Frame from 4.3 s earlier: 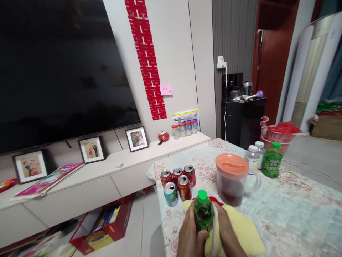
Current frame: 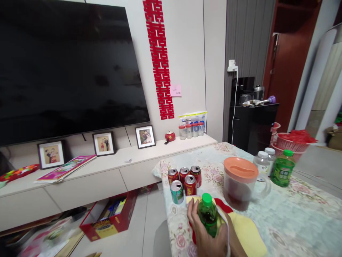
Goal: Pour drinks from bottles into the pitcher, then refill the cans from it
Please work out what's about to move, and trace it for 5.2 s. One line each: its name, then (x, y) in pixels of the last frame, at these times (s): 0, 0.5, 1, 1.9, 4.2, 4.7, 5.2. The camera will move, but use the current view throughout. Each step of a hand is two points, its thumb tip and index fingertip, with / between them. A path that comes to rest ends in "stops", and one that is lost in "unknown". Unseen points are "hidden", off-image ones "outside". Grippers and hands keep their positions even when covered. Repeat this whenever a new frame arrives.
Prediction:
green plastic bottle: (208, 215) (206, 211) (209, 209) (205, 206) (278, 165) (284, 162) (284, 162)
yellow cloth: hidden hidden (237, 241) outside hidden hidden (257, 245)
left hand: (218, 224)/(198, 199) (211, 211)/(197, 196) (214, 210)/(197, 194) (210, 203)/(196, 194) unknown

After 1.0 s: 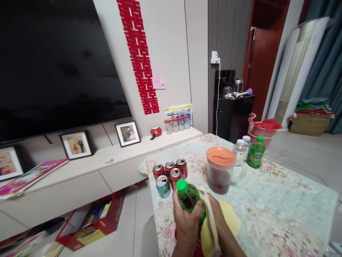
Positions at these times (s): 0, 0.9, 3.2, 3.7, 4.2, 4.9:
green plastic bottle: (190, 201) (186, 199) (252, 151) (257, 147) stops
yellow cloth: (218, 223) (241, 234) hidden hidden (234, 224) (234, 224)
left hand: (196, 200)/(181, 187) (192, 194)/(179, 187) unknown
right hand: (200, 190)/(200, 187) (226, 208)/(224, 203) (250, 141)/(252, 138) (256, 148)/(259, 147) (253, 192)/(252, 193) (252, 192)/(250, 193)

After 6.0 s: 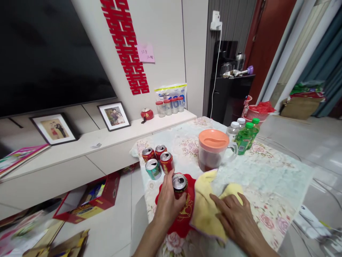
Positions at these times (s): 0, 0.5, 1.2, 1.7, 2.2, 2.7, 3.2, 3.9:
yellow cloth: (216, 205) (241, 210) stops
clear pitcher with orange lid: (212, 150) (212, 150) (210, 153) (211, 152) (211, 177) (205, 178) (202, 178) (199, 178)
left hand: (181, 192)/(176, 171) (185, 193)/(176, 174) stops
right hand: (223, 212)/(211, 197) (242, 178)/(239, 169) (229, 144)/(232, 155) (235, 135)/(247, 150) (224, 157)/(236, 164) (210, 162)/(227, 168) (204, 163)/(221, 168) (199, 164)/(218, 167)

